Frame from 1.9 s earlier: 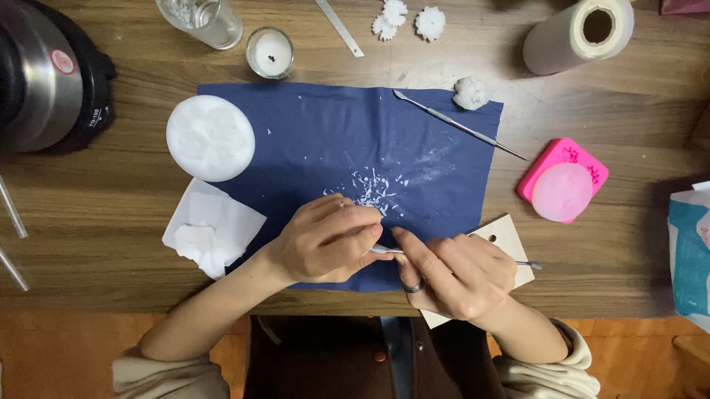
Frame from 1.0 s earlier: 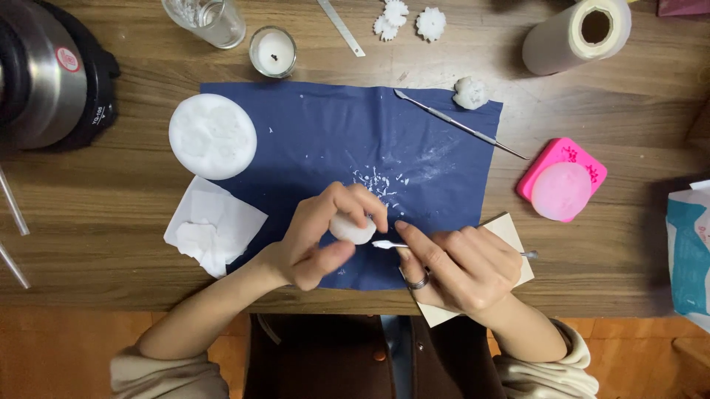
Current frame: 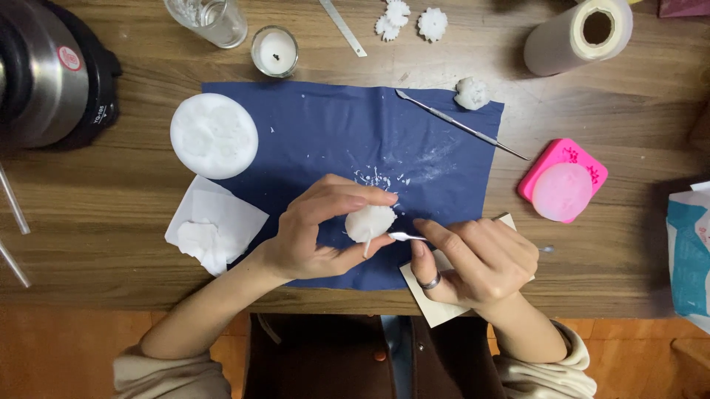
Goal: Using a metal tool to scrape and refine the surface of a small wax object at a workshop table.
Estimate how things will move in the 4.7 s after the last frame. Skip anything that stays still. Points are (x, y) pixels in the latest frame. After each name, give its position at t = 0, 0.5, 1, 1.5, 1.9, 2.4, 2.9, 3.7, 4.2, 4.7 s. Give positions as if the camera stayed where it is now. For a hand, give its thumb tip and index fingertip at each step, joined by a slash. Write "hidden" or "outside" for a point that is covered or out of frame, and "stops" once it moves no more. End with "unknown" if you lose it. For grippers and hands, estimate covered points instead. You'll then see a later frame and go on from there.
small white wax candle with wick: (369, 223) (384, 236) (378, 210) (364, 201) (364, 205) (369, 220) (361, 227) (366, 225) (364, 234) (370, 212)
double-ended metal sculpting tool: (470, 244) (457, 251) (460, 253) (457, 235) (461, 236) (463, 236) (446, 243) (446, 245) (445, 245) (453, 238)
left hand: (394, 234)/(368, 200) (394, 227)/(396, 222) (383, 218)/(390, 191) (360, 207)/(394, 174) (358, 210)/(391, 196) (396, 243)/(392, 210) (392, 235)/(375, 228) (384, 238)/(384, 222) (380, 250)/(387, 231) (378, 222)/(392, 206)
right hand: (417, 242)/(417, 229) (413, 235)/(405, 225) (409, 232)/(408, 232) (425, 231)/(414, 200) (422, 223)/(409, 212) (416, 228)/(403, 216) (410, 238)/(378, 221) (410, 236)/(387, 213) (412, 241)/(384, 228) (420, 227)/(400, 213)

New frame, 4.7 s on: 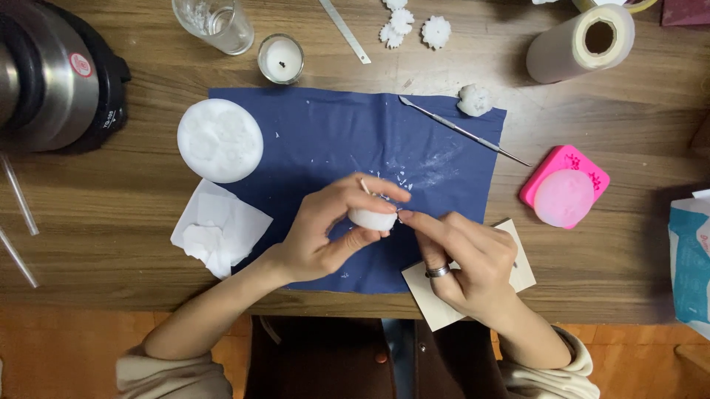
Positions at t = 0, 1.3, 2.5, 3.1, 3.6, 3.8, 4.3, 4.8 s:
small white wax candle with wick: (373, 217) (368, 216) (375, 226) (375, 232) (374, 238) (373, 239) (373, 243) (371, 247)
double-ended metal sculpting tool: (455, 244) (460, 249) (479, 257) (477, 259) (477, 263) stops
left hand: (381, 227)/(395, 212) (390, 241)/(387, 208) (400, 241)/(395, 216) (401, 253)/(379, 225) (399, 255)/(372, 233) (399, 253)/(366, 236) (398, 254)/(368, 239) (396, 251)/(366, 245)
right hand: (423, 232)/(403, 218) (426, 224)/(415, 225) (430, 249)/(404, 232) (415, 247)/(401, 234) (414, 251)/(399, 239) (412, 248)/(398, 238) (413, 252)/(399, 240) (412, 257)/(398, 242)

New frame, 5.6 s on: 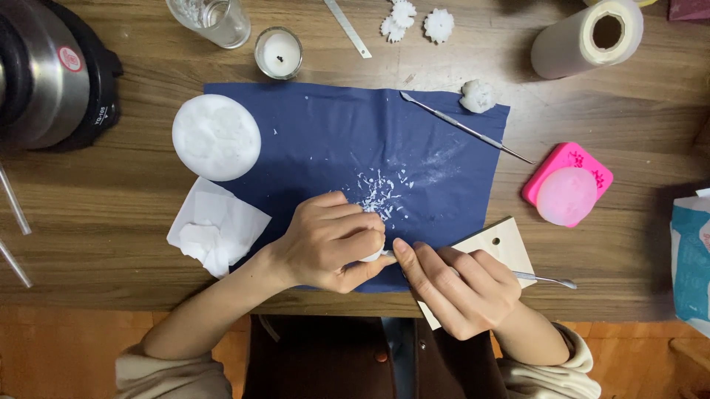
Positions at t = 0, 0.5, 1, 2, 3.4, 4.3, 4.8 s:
small white wax candle with wick: (369, 249) (367, 252) (365, 252) (379, 236) (375, 225) (372, 233) (371, 241)
left hand: (397, 249)/(361, 250) (396, 249)/(360, 250) (397, 248)/(363, 250) (379, 245)/(400, 244) (395, 269)/(391, 224) (398, 260)/(383, 229) (397, 260)/(378, 238)
right hand: (414, 257)/(400, 242) (414, 256)/(399, 240) (418, 257)/(404, 236) (413, 242)/(405, 238) (419, 255)/(417, 239) (420, 251)/(409, 239) (421, 261)/(406, 245)

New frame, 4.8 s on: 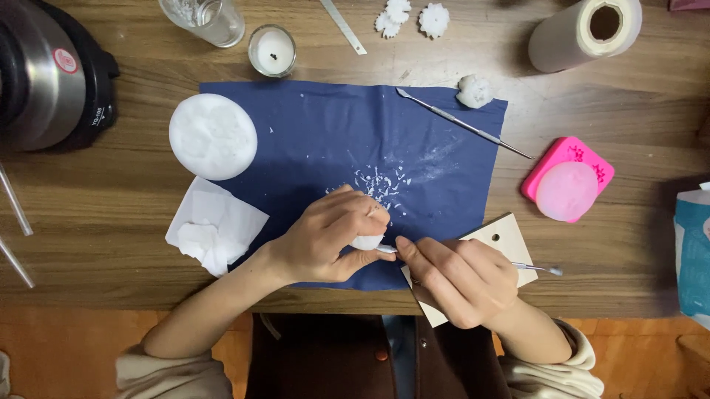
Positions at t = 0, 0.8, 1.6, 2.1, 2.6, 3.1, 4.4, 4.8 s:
left hand: (395, 257)/(374, 235) (394, 257)/(372, 242) (396, 254)/(372, 243) (395, 251)/(366, 244) (392, 241)/(385, 234) (370, 247)/(389, 242) (399, 251)/(391, 227) (398, 253)/(389, 231)
right hand: (418, 258)/(403, 241) (411, 259)/(405, 244) (413, 258)/(404, 241) (412, 255)/(403, 239) (415, 247)/(409, 235) (419, 242)/(400, 231) (422, 249)/(403, 226) (425, 249)/(401, 230)

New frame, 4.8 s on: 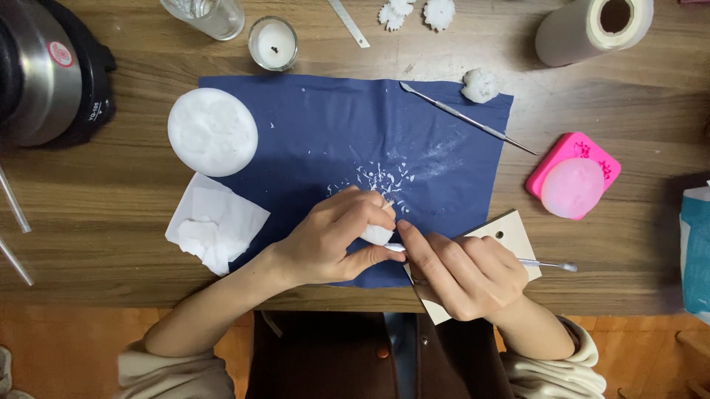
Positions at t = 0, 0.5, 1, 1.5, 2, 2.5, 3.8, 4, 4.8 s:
small white wax candle with wick: (375, 233) (375, 241) (371, 244) (365, 247) (372, 234) (378, 226) (368, 239) (366, 240) (370, 234)
left hand: (402, 251)/(393, 229) (402, 259)/(394, 239) (400, 252)/(390, 245) (396, 248)/(386, 247) (404, 245)/(390, 231) (383, 228)/(408, 216) (397, 254)/(380, 238) (397, 253)/(377, 239) (404, 253)/(386, 230)
right hand: (429, 247)/(404, 227) (428, 260)/(404, 238) (427, 259)/(406, 240) (425, 257)/(406, 238) (420, 243)/(412, 225) (437, 253)/(415, 235) (414, 254)/(409, 239) (421, 273)/(408, 240) (425, 256)/(403, 241)

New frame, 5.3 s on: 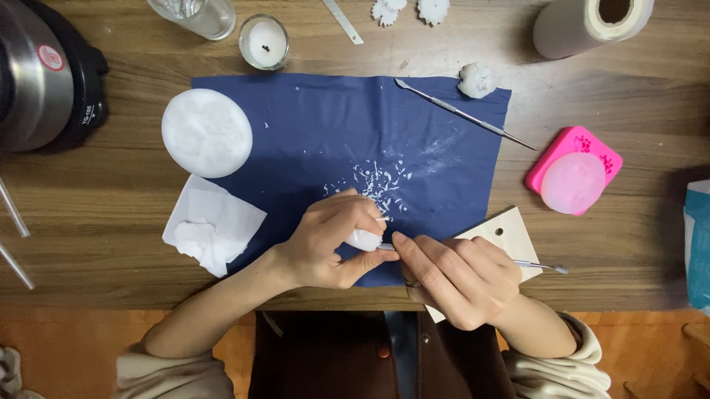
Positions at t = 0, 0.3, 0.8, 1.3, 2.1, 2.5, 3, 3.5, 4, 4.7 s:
small white wax candle with wick: (363, 238) (363, 241) (361, 244) (362, 228) (371, 222) (367, 226) (365, 232) stops
left hand: (397, 257)/(375, 235) (397, 256)/(372, 240) (400, 254)/(368, 243) (362, 244)/(380, 229) (391, 233)/(401, 218) (397, 255)/(386, 226) (394, 253)/(381, 233) (395, 249)/(379, 236) (396, 243)/(365, 240) (396, 242)/(363, 238)
right hand: (411, 279)/(401, 235) (413, 274)/(402, 237) (411, 272)/(400, 236) (433, 249)/(412, 227) (432, 241)/(407, 228) (405, 245)/(402, 233) (413, 260)/(400, 234) (412, 263)/(401, 231) (411, 262)/(400, 226) (412, 256)/(401, 225)

